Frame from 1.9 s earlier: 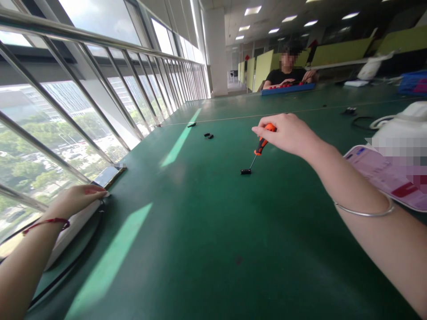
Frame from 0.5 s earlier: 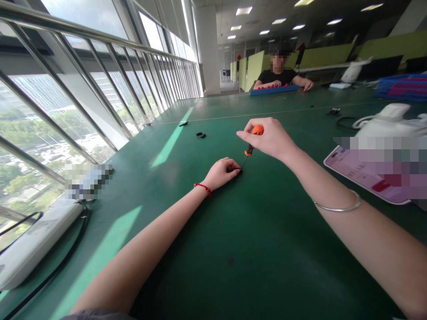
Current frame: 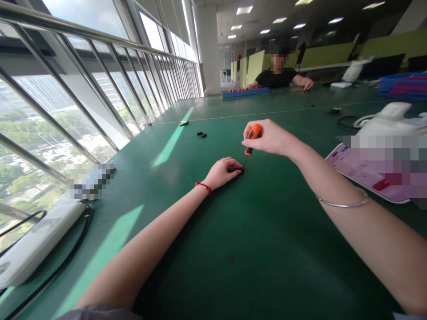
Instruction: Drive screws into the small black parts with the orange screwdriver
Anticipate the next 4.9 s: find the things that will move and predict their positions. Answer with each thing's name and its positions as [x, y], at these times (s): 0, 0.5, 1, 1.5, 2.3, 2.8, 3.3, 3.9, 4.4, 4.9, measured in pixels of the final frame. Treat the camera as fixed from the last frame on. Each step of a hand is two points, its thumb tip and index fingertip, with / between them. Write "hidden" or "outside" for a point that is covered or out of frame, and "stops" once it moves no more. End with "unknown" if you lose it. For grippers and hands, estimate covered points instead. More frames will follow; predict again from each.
orange and black screwdriver: [252, 140] [254, 137] [256, 139] [254, 138] [259, 140] [261, 128] [248, 162] [248, 163] [248, 162] [257, 155]
left hand: [241, 172]/[242, 170] [241, 171]/[241, 170] [241, 172]/[241, 170] [241, 172]/[241, 170] [240, 171]/[242, 170] [241, 171]/[242, 170] [237, 168]/[238, 168] [236, 164]/[237, 163] [238, 166]/[238, 164] [238, 172]/[238, 172]
right hand: [244, 144]/[248, 141] [247, 136]/[251, 129] [245, 134]/[252, 137] [247, 140]/[251, 134] [246, 133]/[254, 135] [247, 134]/[249, 139] [242, 170]/[243, 165] [243, 170]/[241, 165] [243, 166]/[241, 164] [251, 159]/[249, 158]

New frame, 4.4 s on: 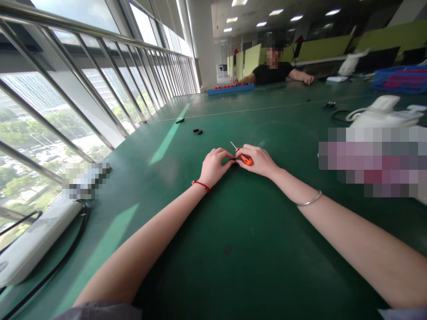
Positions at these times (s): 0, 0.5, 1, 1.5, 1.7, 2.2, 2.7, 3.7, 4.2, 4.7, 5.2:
orange and black screwdriver: [244, 157] [252, 151] [249, 155] [249, 155] [249, 156] [248, 156] [249, 156] [251, 177] [264, 173] stops
small black plastic part: [232, 159] [233, 166] [165, 159] [121, 175] [120, 176] [120, 176] [120, 175] [120, 174] [226, 157] [231, 162] [232, 163]
left hand: [233, 161]/[233, 160] [234, 168]/[234, 168] [169, 163]/[167, 163] [124, 176]/[121, 177] [118, 174]/[115, 173] [117, 175]/[113, 173] [120, 176]/[116, 175] [124, 175]/[120, 174] [225, 161]/[226, 160] [233, 164]/[235, 163] [233, 165]/[235, 163]
right hand: [239, 162]/[236, 159] [247, 154]/[244, 153] [245, 160]/[243, 158] [245, 161]/[243, 159] [245, 161]/[243, 159] [245, 161]/[243, 159] [245, 161]/[243, 159] [244, 178]/[241, 174] [254, 171]/[255, 174] stops

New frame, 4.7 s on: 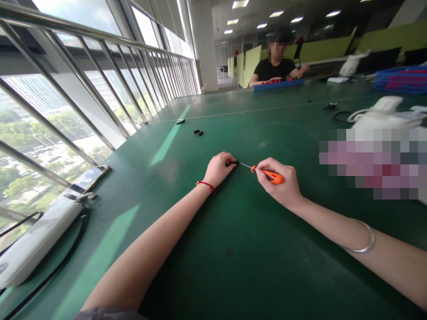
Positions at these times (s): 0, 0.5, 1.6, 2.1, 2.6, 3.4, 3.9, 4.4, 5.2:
orange and black screwdriver: [267, 174] [267, 174] [268, 161] [247, 129] [251, 130] stops
right hand: [257, 173]/[259, 175] [257, 173]/[258, 175] [257, 160]/[267, 152] [241, 128]/[241, 119] [248, 126]/[247, 124] [245, 126]/[249, 129] [248, 129]/[249, 124] [246, 129]/[247, 127] [241, 130]/[247, 129]

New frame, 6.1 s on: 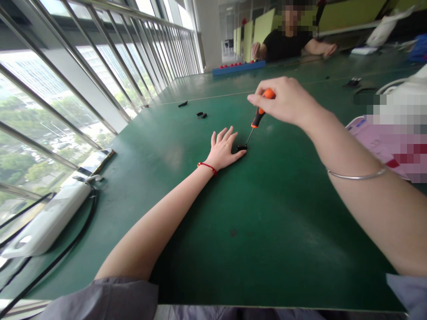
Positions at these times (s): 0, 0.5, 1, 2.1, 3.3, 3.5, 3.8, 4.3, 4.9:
left hand: [246, 152]/[239, 135] [239, 150]/[239, 148] stops
right hand: [252, 104]/[256, 103] [253, 108]/[253, 101] [254, 104]/[256, 103] [246, 100]/[252, 106] [250, 107]/[254, 109] [252, 109]/[252, 105] [250, 108]/[252, 107] [244, 116]/[250, 107] [246, 111]/[250, 105]

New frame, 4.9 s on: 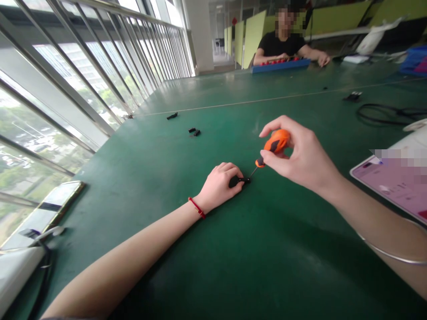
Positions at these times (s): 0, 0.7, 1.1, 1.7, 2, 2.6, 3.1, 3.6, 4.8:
orange and black screwdriver: [270, 149] [272, 149] [271, 151] [278, 154] [285, 152] [285, 184] [288, 194] [284, 186] [290, 199]
small black plastic part: [241, 180] [241, 179] [240, 180] [240, 180] [237, 179] [235, 178] [233, 176] [233, 177] [236, 178]
left hand: [242, 183]/[242, 182] [241, 182]/[243, 181] [242, 183]/[242, 181] [241, 183]/[243, 181] [240, 182]/[234, 183] [238, 181]/[240, 179] [233, 178]/[236, 178] [234, 178]/[237, 178] [237, 179]/[239, 179]
right hand: [256, 154]/[261, 145] [260, 155]/[263, 148] [256, 162]/[262, 148] [263, 157]/[266, 152] [270, 146]/[273, 159] [272, 183]/[275, 182] [273, 190]/[275, 194] [271, 187]/[279, 181] [266, 190]/[269, 183]

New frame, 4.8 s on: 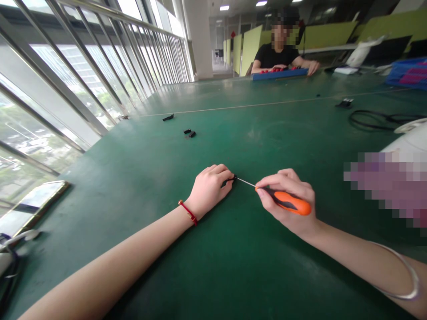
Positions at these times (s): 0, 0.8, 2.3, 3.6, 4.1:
orange and black screwdriver: [284, 200] [282, 198] [259, 179] [259, 180] [252, 171]
small black plastic part: [230, 180] [230, 179] [232, 174] stops
left hand: [231, 180]/[233, 181] [232, 181]/[234, 181] [235, 176]/[234, 176] stops
right hand: [259, 191]/[262, 182] [259, 191]/[266, 174] [256, 185]/[245, 178] [255, 184]/[245, 178] [245, 176]/[240, 170]

